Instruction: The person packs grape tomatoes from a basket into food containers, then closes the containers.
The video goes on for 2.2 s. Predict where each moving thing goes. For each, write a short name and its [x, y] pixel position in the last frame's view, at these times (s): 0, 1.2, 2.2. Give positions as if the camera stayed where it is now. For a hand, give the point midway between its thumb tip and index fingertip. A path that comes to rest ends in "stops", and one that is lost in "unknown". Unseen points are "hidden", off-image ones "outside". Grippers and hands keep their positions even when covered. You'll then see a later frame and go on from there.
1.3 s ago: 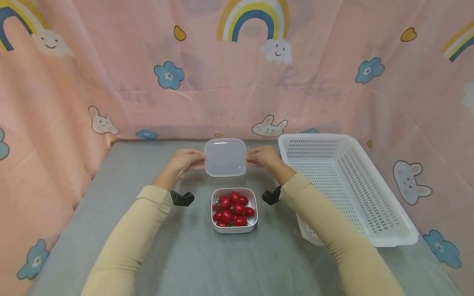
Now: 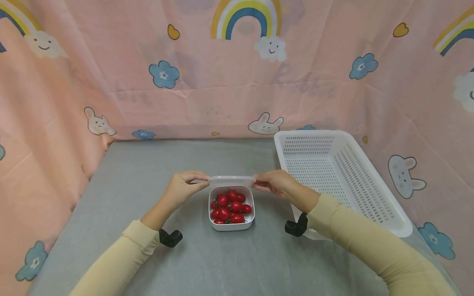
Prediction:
translucent plastic container lid: [231, 179] [232, 203] [232, 205]
left hand: [217, 181] [217, 195] [220, 209]
right hand: [260, 178] [259, 196] [260, 211]

